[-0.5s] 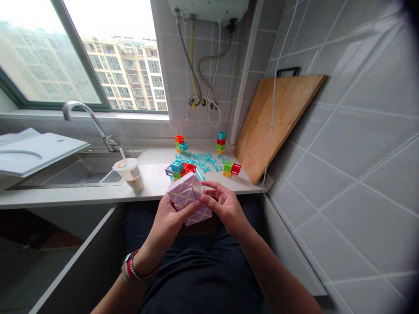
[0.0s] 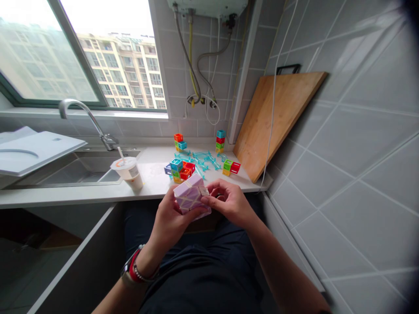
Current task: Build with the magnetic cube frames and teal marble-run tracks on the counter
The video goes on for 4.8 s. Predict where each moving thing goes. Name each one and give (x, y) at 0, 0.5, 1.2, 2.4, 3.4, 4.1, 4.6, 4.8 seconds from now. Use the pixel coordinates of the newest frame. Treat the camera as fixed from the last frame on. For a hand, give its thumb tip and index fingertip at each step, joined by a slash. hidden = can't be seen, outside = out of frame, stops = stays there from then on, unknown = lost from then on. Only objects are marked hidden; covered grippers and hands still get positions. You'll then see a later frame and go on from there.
pink and white snake puzzle: (192, 195) (189, 199) (184, 201) (189, 201) (187, 201) (180, 196) (185, 203) (186, 202)
left hand: (206, 207)/(193, 190) (204, 209)/(195, 192) (197, 208)/(186, 189) (195, 209)/(196, 201) (195, 206)/(195, 194) (178, 191)/(182, 185) (190, 195)/(192, 191) (193, 193)/(195, 190)
right hand: (202, 202)/(205, 194) (200, 206)/(203, 198) (193, 205)/(197, 197) (199, 211)/(201, 204) (194, 193)/(196, 192) (200, 185)/(197, 186) (192, 197)/(194, 197) (195, 201)/(196, 196)

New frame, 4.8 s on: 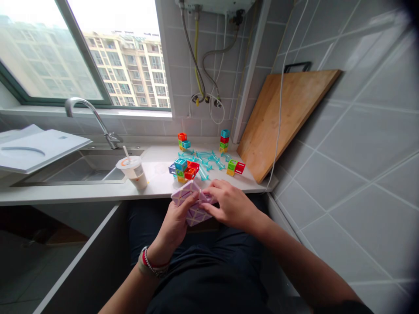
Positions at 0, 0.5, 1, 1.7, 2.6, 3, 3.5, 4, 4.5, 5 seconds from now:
pink and white snake puzzle: (193, 202) (186, 200) (180, 201) (175, 201) (186, 205) (186, 202) (188, 200) (190, 204) stops
left hand: (200, 194)/(201, 190) (194, 192)/(193, 188) (186, 193)/(185, 188) (181, 194)/(179, 192) (192, 201)/(192, 196) (185, 191)/(188, 190) (187, 195)/(189, 185) (199, 200)/(196, 192) (204, 208)/(198, 199) (203, 209)/(192, 197)
right hand: (202, 202)/(202, 196) (198, 196)/(200, 197) (191, 191)/(195, 198) (183, 188)/(195, 198) (191, 190)/(202, 202) (188, 204)/(192, 197) (190, 198)/(196, 193) (206, 203)/(207, 199) (210, 207)/(214, 208) (214, 191)/(219, 214)

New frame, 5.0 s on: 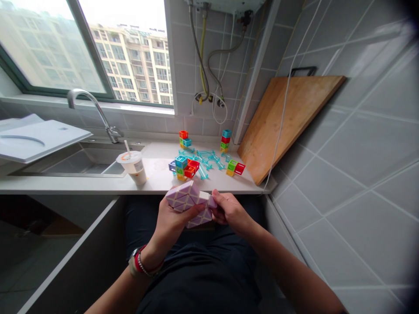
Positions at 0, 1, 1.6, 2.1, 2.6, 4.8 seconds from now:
pink and white snake puzzle: (191, 203) (193, 202) (183, 194) (185, 182) (175, 146) (168, 138)
left hand: (203, 207)/(192, 195) (199, 193)/(197, 189) (161, 179)/(185, 175) (158, 166)/(189, 161) (167, 128)/(181, 137) (163, 144)/(160, 144)
right hand: (214, 190)/(218, 212) (209, 194)/(212, 210) (222, 207)/(216, 217) (228, 205)/(226, 210) (222, 170)/(222, 175) (218, 173)/(216, 178)

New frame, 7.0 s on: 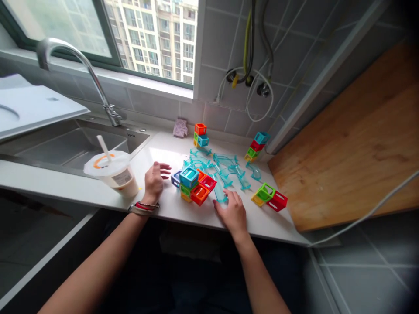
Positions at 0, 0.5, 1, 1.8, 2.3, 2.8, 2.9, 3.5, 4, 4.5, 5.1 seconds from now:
straight teal track: (220, 192) (242, 199) (226, 210) (227, 207) (224, 202) (225, 202) (227, 204) (227, 203) (228, 205) (223, 209) (226, 195)
straight teal track: (224, 177) (224, 177) (224, 177) (224, 177) (224, 177) (224, 177) (224, 177) (224, 177) (220, 169) (223, 163) (225, 157)
left hand: (156, 160)/(168, 166) (238, 207)/(239, 216) (240, 212)/(239, 186) (233, 212)/(229, 216) (222, 199)/(230, 214) (213, 195)/(228, 214) (214, 197)/(229, 216) (216, 196)/(230, 216) (217, 198)/(227, 217) (221, 201)/(232, 212) (222, 179)/(237, 190)
right hand: (217, 200)/(223, 191) (249, 195)/(240, 195) (247, 199)/(236, 208) (229, 175)/(226, 177) (225, 162)/(226, 156) (226, 161)/(228, 156) (225, 157)/(226, 154) (218, 168)/(222, 169) (218, 168)/(220, 164) (222, 166)/(224, 162) (225, 163)/(228, 158)

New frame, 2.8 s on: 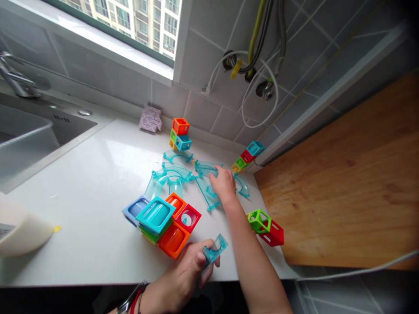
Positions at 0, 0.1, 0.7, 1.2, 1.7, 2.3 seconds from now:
straight teal track: (213, 251) (217, 254) (218, 255) (218, 258) (211, 265) (219, 250)
straight teal track: (207, 193) (207, 193) (207, 193) (205, 185) (209, 177) (211, 170)
left hand: (198, 252)/(217, 270) (201, 258)/(218, 274) (205, 259)/(221, 276) (206, 263)/(216, 277) (211, 267)/(223, 266) (218, 234)/(235, 241)
right hand: (212, 174)/(214, 166) (212, 170)/(212, 165) (202, 185)/(208, 187) (203, 185)/(205, 178) (208, 182)/(210, 177) (212, 179)/(216, 172)

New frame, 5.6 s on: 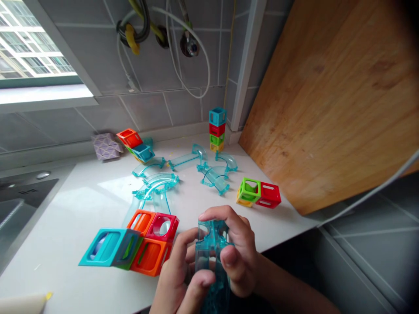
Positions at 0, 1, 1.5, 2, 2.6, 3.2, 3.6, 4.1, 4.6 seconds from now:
straight teal track: (208, 262) (194, 241) (234, 218) (240, 152) (237, 149) (227, 147) hidden hidden hidden
straight teal track: (219, 253) (194, 236) (235, 216) (239, 151) (236, 148) (226, 146) hidden hidden hidden
curved teal track: (215, 174) (215, 174) (215, 174) (215, 174) (215, 174) (215, 176) (229, 164) (232, 164) (236, 164)
left hand: (210, 264)/(206, 233) (217, 254)/(222, 234) (223, 304)/(231, 251) (222, 282)/(229, 270) (218, 268)/(225, 261) (216, 269)/(223, 261) (219, 272)/(225, 264) (221, 273)/(225, 264) (220, 271)/(225, 260)
right hand: (217, 261)/(201, 223) (222, 268)/(223, 211) (240, 205)/(243, 179) (239, 153)/(243, 149) (236, 151)/(242, 147) (224, 178)/(215, 168) (225, 152)/(225, 152) (222, 162)/(231, 161) (230, 161)/(236, 160)

